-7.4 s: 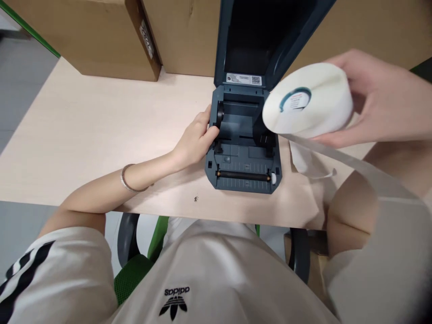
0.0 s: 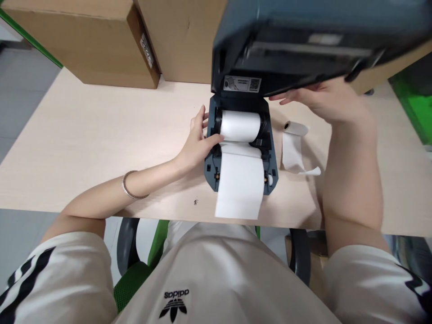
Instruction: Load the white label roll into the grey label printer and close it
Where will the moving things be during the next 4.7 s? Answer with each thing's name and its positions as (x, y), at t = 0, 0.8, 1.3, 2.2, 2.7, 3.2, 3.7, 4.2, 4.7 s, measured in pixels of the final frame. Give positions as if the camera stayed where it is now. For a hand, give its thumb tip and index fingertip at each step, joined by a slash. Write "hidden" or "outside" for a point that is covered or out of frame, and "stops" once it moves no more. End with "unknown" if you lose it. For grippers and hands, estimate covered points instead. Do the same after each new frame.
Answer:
grey label printer lid: (287, 82) (259, 45) stops
large white label roll: (240, 126) (240, 126) (238, 125) (274, 114) (281, 115) stops
small white paper roll: (296, 129) hidden hidden hidden hidden hidden (236, 128) (237, 134) (237, 134)
left hand: (219, 139)/(207, 105) (214, 139)/(213, 107) (216, 137)/(216, 107) (217, 136)/(218, 107) (217, 134)/(217, 107) (216, 135)/(213, 104) stops

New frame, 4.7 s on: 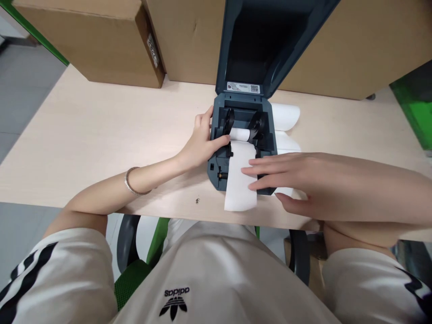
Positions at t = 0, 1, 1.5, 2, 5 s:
grey label printer lid: (267, 44) (302, 34) (250, 134) (299, 89) (264, 47)
large white label roll: (284, 117) (284, 117) (284, 117) (284, 117) (322, 105)
left hand: (226, 140)/(217, 103) (202, 98)/(234, 111) unknown
right hand: (275, 189)/(248, 192) (361, 20)/(289, 24) (260, 150)/(246, 93) (281, 123)/(278, 82) (311, 132)/(315, 94)

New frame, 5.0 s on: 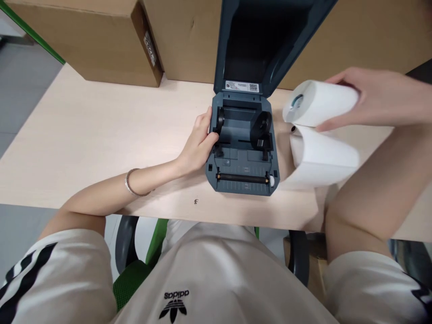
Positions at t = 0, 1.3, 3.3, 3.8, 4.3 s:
grey label printer lid: (263, 43) (263, 43) (249, 133) (248, 134) (311, 49)
large white label roll: (321, 104) (241, 127) stops
right hand: (310, 131)/(315, 93) (233, 211)/(223, 171) (279, 133)/(260, 89) (272, 149)/(268, 73) (285, 99)/(275, 73)

